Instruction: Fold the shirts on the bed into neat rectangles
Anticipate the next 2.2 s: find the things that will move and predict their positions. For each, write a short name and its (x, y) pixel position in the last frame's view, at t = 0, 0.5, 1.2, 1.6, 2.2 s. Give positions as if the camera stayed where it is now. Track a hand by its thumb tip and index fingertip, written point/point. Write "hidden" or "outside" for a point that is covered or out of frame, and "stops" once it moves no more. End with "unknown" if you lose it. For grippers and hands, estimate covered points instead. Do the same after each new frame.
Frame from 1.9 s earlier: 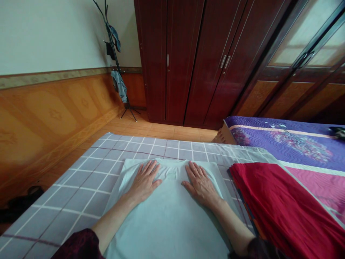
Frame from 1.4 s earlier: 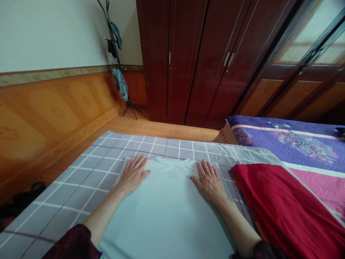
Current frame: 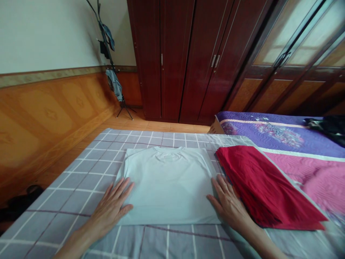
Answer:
pale blue T-shirt: (167, 184) (167, 184) (151, 187) (140, 183) (140, 187)
left hand: (131, 205)/(135, 185) (120, 177)/(120, 169) (109, 175)/(115, 173) (115, 181)/(120, 177) (104, 208)/(103, 194)
right hand: (210, 197)/(212, 181) (224, 202)/(228, 200) (182, 173)/(183, 174) (111, 216)/(107, 206) (170, 222)/(163, 212)

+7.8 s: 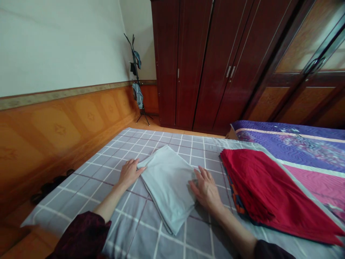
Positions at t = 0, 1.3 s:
left hand: (143, 166)/(140, 161) (164, 152)/(161, 151)
right hand: (193, 181)/(194, 171) (200, 178)/(201, 186)

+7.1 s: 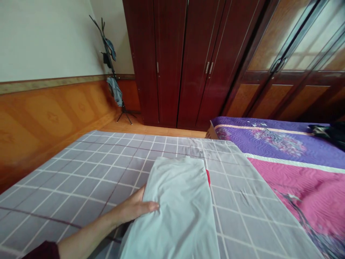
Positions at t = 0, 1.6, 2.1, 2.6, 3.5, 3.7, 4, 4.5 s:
pale blue T-shirt: (175, 209) (152, 214) (81, 185) (69, 205) stops
red shirt: (208, 178) (186, 187) (75, 128) (60, 179) stops
orange and blue striped shirt: hidden hidden hidden (55, 166) (58, 160) (52, 162) (68, 171) (73, 175)
left hand: (158, 205)/(163, 184) (119, 204)/(133, 188) (50, 164)/(80, 148) (49, 160)/(59, 152) (26, 150)/(26, 157) (21, 149)/(15, 157) (73, 150)/(71, 154) (90, 152)/(88, 155)

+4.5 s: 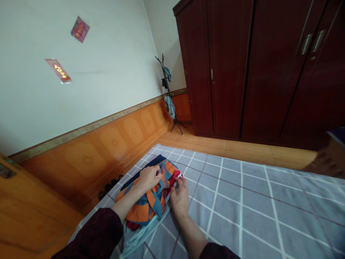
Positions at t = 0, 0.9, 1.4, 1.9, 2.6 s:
orange and blue striped shirt: (148, 196) hidden hidden hidden (146, 210)
navy shirt: (151, 164) (151, 164) (151, 164) (151, 164) (159, 170)

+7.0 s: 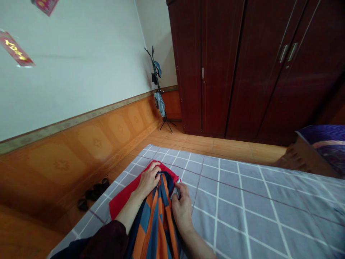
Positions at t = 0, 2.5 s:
red shirt: (132, 193) (165, 183)
orange and blue striped shirt: (156, 223) (147, 236)
navy shirt: (135, 227) (113, 247)
left hand: (158, 174)/(162, 173) (164, 169)/(165, 166)
right hand: (176, 196)/(173, 184) (183, 192)/(181, 181)

